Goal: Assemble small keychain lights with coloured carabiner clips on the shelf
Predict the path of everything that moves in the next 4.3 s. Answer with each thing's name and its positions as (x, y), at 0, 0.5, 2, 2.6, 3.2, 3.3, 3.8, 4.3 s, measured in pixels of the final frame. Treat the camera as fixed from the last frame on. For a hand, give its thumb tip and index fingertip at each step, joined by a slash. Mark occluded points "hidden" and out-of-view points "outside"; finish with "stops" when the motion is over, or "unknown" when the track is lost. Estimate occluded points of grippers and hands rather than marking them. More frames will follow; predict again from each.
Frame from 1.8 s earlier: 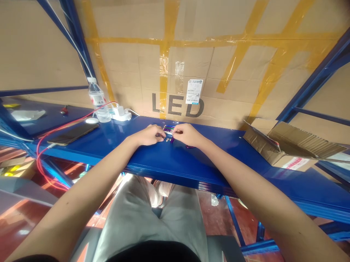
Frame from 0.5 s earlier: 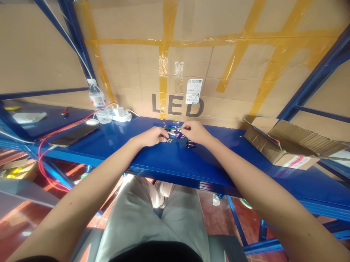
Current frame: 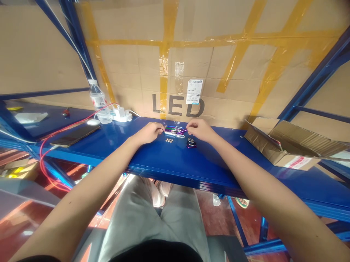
purple keychain light: (183, 131) (182, 133) (168, 133) (168, 131) (151, 134) (151, 133) (151, 137) (153, 137)
left hand: (161, 131)/(165, 133) (148, 128)/(147, 128) (175, 137)/(177, 137) (170, 138)/(177, 126) (155, 141)/(157, 130) (154, 142)/(157, 131) (152, 145)/(157, 136) (153, 144)/(158, 139)
right hand: (189, 130)/(187, 131) (185, 134)/(185, 132) (173, 132)/(170, 135) (175, 128)/(172, 132) (180, 127)/(178, 132) stops

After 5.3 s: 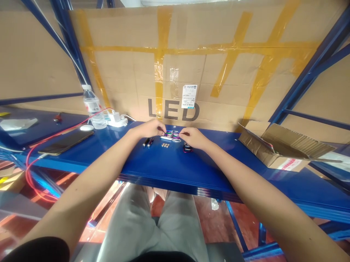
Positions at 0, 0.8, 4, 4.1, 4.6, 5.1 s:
left hand: (163, 134)/(166, 134) (166, 140)/(168, 141) unknown
right hand: (180, 135)/(180, 139) (180, 138)/(178, 141) (180, 144)/(177, 144) (179, 144)/(177, 144) (180, 146)/(177, 145) (179, 142)/(178, 148)

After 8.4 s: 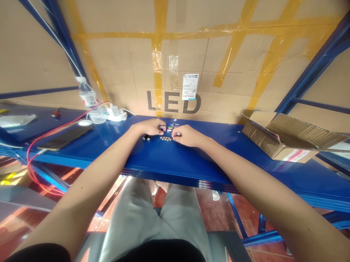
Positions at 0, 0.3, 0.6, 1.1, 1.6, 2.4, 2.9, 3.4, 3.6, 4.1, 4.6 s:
left hand: (162, 135)/(164, 134) (161, 136)/(162, 136) (162, 137)/(162, 137) (161, 137)/(162, 137) (168, 140)/(166, 135) (166, 122)/(166, 122) (177, 131)/(174, 130) (172, 126)/(173, 128) (173, 126)/(172, 128) (173, 129)/(176, 129) (174, 128)/(175, 128)
right hand: (176, 138)/(173, 141) (174, 139)/(173, 142) (173, 139)/(172, 142) (175, 139)/(173, 143) (174, 140)/(172, 143) (184, 131)/(179, 126) (177, 128)/(179, 127) (176, 126)/(179, 124) (178, 122)/(182, 121) (180, 123)/(178, 120) (178, 125)/(178, 129)

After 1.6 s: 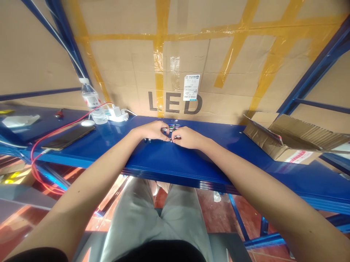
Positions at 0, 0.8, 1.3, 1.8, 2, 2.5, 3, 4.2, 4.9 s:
silver keychain light: hidden hidden (171, 128) (169, 124) (169, 124) (171, 128) (172, 129) (168, 121) (167, 120)
left hand: (169, 141)/(167, 136) (167, 123)/(167, 123) (178, 132)/(175, 130) (173, 127)/(174, 129) (174, 126)/(173, 128) (175, 129)/(177, 129) (175, 129)/(176, 129) (175, 121)/(175, 124) (171, 121)/(169, 126)
right hand: (175, 140)/(173, 143) (185, 131)/(180, 126) (178, 128)/(180, 128) (177, 126)/(180, 124) (179, 122)/(183, 122) (181, 124)/(179, 120) (179, 125)/(179, 129) (175, 129)/(173, 125) (182, 124)/(174, 123)

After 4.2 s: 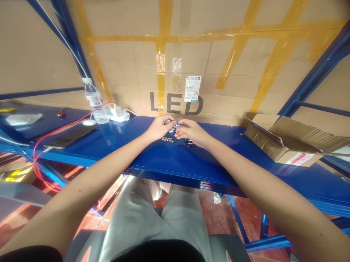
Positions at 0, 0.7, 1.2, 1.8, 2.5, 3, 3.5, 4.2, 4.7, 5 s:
silver keychain light: (170, 122) (168, 120) (169, 122) (171, 121) (168, 122) (172, 128) (174, 128) hidden hidden hidden
silver carabiner clip: (177, 125) (178, 125) (178, 127) (179, 127) (189, 140) stops
left hand: (176, 122)/(176, 125) (173, 121)/(171, 127) (174, 125)/(172, 129) (178, 122)/(175, 128) (175, 123)/(175, 126) (178, 130)/(179, 131) (181, 130)/(184, 127) (174, 123)/(175, 124) (158, 124)/(164, 123) (152, 125)/(157, 125)
right hand: (176, 129)/(174, 126) (183, 125)/(175, 124) (183, 124)/(179, 126) (183, 125)/(181, 125) (191, 140)/(192, 138) (194, 139)/(197, 139) (181, 131)/(182, 133) (191, 134)/(189, 135) (192, 135)/(190, 137) (192, 136)/(191, 137)

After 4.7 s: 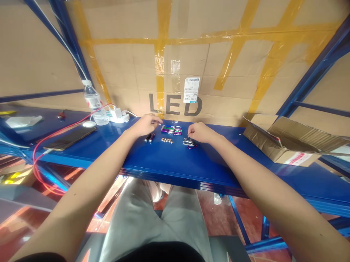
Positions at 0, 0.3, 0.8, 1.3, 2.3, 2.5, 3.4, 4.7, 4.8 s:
left hand: (158, 125)/(164, 124) (152, 126)/(156, 126) (149, 134)/(147, 133) (151, 134)/(149, 134) (149, 127)/(149, 128) (160, 126)/(163, 127) (170, 129)/(170, 129) (174, 128)/(174, 131) (173, 128)/(172, 134)
right hand: (192, 136)/(190, 137) (191, 137)/(191, 138) (190, 137)/(190, 138) (188, 135)/(192, 138) (185, 132)/(184, 135) (180, 133)/(179, 136) (180, 135)/(177, 132) (181, 128)/(184, 135) (182, 128)/(184, 136)

